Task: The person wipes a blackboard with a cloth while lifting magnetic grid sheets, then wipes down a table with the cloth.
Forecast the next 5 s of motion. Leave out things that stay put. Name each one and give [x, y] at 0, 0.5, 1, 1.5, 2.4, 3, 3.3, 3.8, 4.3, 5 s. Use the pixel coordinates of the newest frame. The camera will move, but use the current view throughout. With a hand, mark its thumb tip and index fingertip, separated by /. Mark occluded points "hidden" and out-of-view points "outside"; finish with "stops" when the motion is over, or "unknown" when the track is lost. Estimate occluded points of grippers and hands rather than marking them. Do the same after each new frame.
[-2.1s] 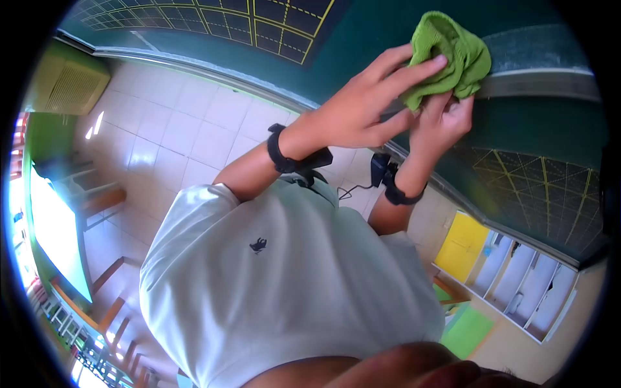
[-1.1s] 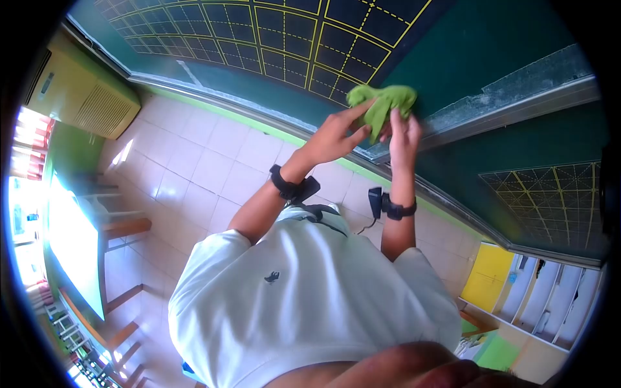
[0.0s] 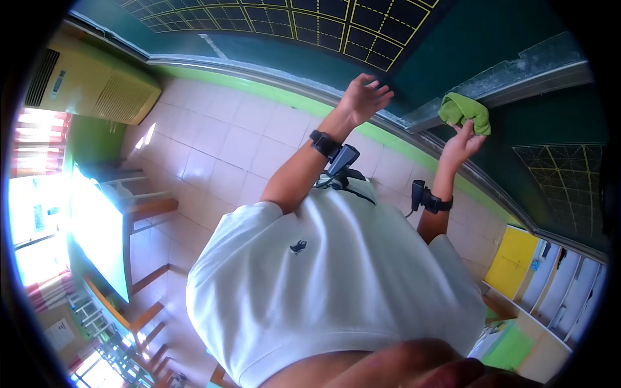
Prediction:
green cleaning cloth: [465, 113] [466, 114] [469, 106] [452, 101] [485, 99] [494, 96] [488, 98] [474, 106] [447, 105] [368, 87]
black magnetic sheet with yellow grid: [286, 21] [286, 21] [286, 21] [286, 21] [286, 21] [286, 21] [350, 23] [351, 26] [346, 15] outside
left hand: [373, 76]/[377, 85] [379, 76]/[383, 82] [383, 78]/[383, 82] [385, 77]/[384, 78] [381, 75]/[376, 82] [379, 77]/[375, 79] [380, 77]/[380, 81] [370, 76]/[376, 81] [341, 89]/[347, 98] [361, 96]/[335, 50]
right hand: [471, 121]/[478, 115] [474, 123]/[480, 117] [479, 114]/[484, 107] [460, 108]/[466, 101] [480, 93]/[496, 93] [495, 93]/[514, 99] [487, 98]/[505, 101] [471, 105]/[482, 103] [437, 113]/[448, 99] [375, 87]/[378, 53]

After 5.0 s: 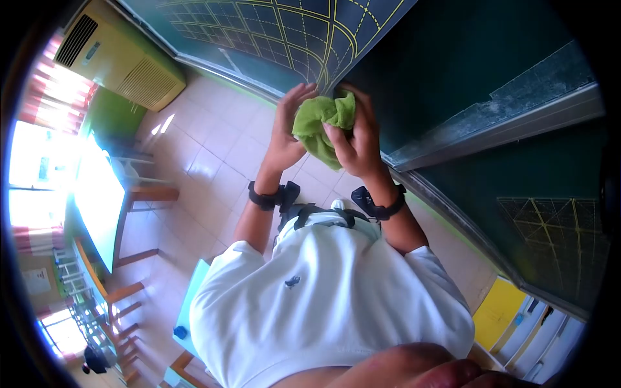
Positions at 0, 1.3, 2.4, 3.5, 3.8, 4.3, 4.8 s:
green cleaning cloth: [322, 124] [383, 62] outside hidden outside hidden hidden
black magnetic sheet with yellow grid: [281, 31] [224, 6] outside outside outside outside outside
left hand: [325, 131]/[308, 87] [279, 76]/[287, 69] [292, 72]/[296, 69] [306, 86]/[317, 73] [304, 82]/[318, 73] [334, 105]/[343, 58] [382, 96]/[390, 64]
right hand: [327, 125]/[337, 93] [370, 65]/[375, 54] outside unknown

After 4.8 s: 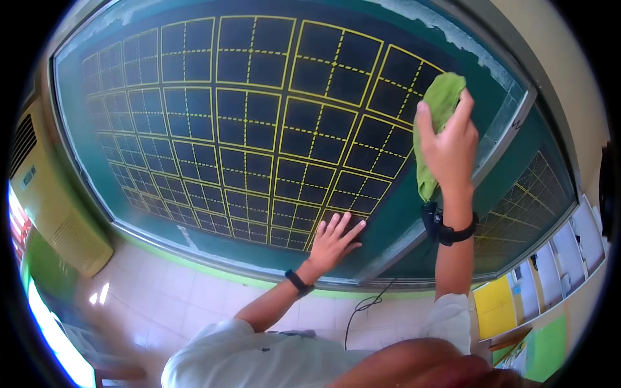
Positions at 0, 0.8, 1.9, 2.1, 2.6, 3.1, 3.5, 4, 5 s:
green cleaning cloth: [436, 121] [309, 226] [164, 193] [158, 198] [132, 177] [122, 182] [121, 201] [92, 170] [73, 129]
black magnetic sheet with yellow grid: [244, 131] [248, 166] stops
left hand: [358, 243]/[362, 222] [307, 269]/[306, 241] [169, 206]/[164, 193] [152, 204]/[150, 188] [130, 191]/[125, 174] [120, 190]/[121, 174] [119, 201]/[127, 202] [93, 170]/[87, 163] [75, 137]/[70, 130]
right hand: [423, 104]/[452, 84] [318, 224]/[337, 205] [166, 205]/[165, 204] [161, 204]/[162, 206] [129, 199]/[131, 184] [122, 195]/[122, 191] [122, 213]/[119, 195] [100, 179]/[96, 171] [79, 102]/[78, 94]

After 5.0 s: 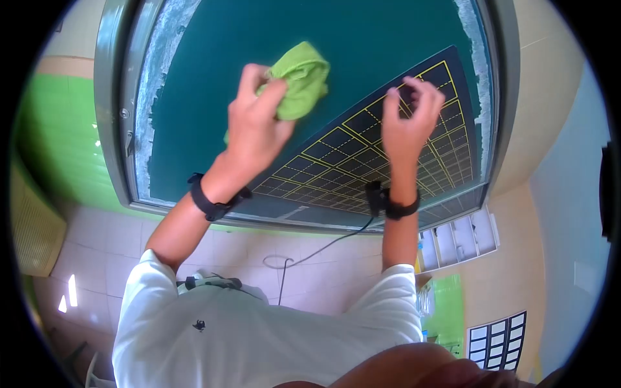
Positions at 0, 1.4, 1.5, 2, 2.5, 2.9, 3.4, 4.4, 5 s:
green cleaning cloth: [294, 83] [311, 121] [310, 131] [363, 39] [464, 104] [359, 103] [462, 122] [444, 114] [362, 66]
black magnetic sheet with yellow grid: [374, 160] [372, 159] [372, 159] [366, 166] [368, 167] [359, 160] [365, 158] [366, 157] [366, 164]
left hand: [292, 106]/[288, 84] [312, 146]/[336, 134] [304, 153]/[317, 147] [338, 63]/[388, 54] [459, 94]/[479, 101] [332, 126]/[348, 117] [447, 112]/[467, 114] [445, 111]/[468, 128] [344, 104]/[391, 85]
right hand: [395, 92]/[407, 82] [464, 74]/[472, 71] [465, 91]/[473, 88] [440, 179]/[449, 181] [426, 186]/[431, 192] [415, 185]/[420, 187] [413, 177]/[428, 186] [403, 151]/[426, 166] [399, 148]/[417, 165]

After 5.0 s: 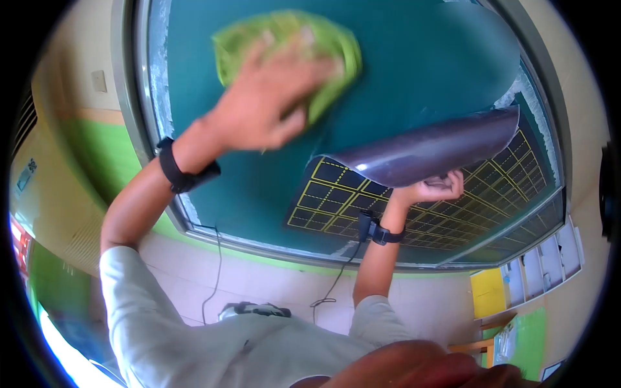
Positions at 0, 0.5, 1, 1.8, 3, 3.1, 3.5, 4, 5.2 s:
green cleaning cloth: [289, 63] [285, 74] [273, 174] [304, 122] [274, 218] [272, 223] [286, 161] [273, 174] [474, 161]
black magnetic sheet with yellow grid: [422, 189] [425, 194] [429, 197] [423, 189] [415, 205] [415, 211] [432, 203] [424, 202] [437, 212]
left hand: [295, 110]/[336, 68] [283, 97]/[315, 61] [277, 193]/[297, 176] [308, 150]/[343, 126] [267, 227]/[274, 219] [265, 228]/[271, 220] [291, 186]/[309, 163] [271, 180]/[302, 166] [494, 163]/[493, 130]
right hand: [421, 153]/[450, 171] [431, 153]/[452, 174] [436, 155]/[455, 177] [434, 154]/[452, 170] [443, 163]/[453, 174] [440, 165]/[450, 176] [440, 173]/[452, 180] [435, 185]/[453, 186] [434, 193]/[450, 195]

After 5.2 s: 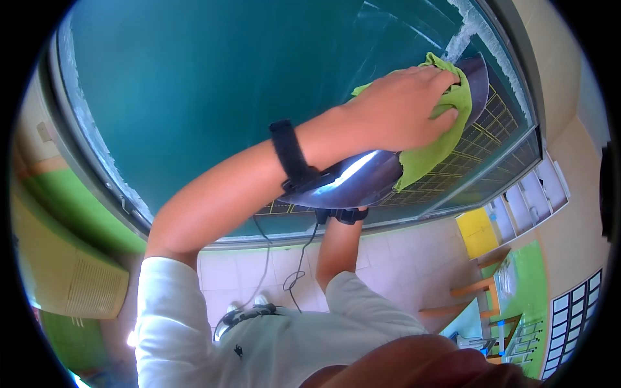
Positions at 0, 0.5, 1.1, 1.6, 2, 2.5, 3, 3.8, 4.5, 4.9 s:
green cleaning cloth: [429, 118] [361, 161] [336, 171] [265, 280] [261, 216] [248, 228] [130, 147] [184, 211] [202, 223] [184, 205]
black magnetic sheet with yellow grid: [403, 170] [428, 145] [429, 150] [373, 149] [358, 135] [348, 134] [349, 146] stops
left hand: [453, 118]/[448, 80] [382, 176]/[382, 128] [349, 185]/[376, 160] [254, 260]/[269, 254] [254, 209]/[263, 202] [243, 223]/[250, 215] [156, 154]/[139, 125] [194, 220]/[197, 197] [205, 237]/[214, 216] [183, 214]/[184, 200]
right hand: [390, 157]/[410, 155] [392, 154]/[412, 154] [396, 144]/[413, 145] [374, 89]/[411, 98] [358, 36]/[388, 22] [285, 8]/outside [200, 136]/[221, 73] [237, 172]/[248, 138] [231, 240]/[235, 230] [198, 229]/[200, 218]

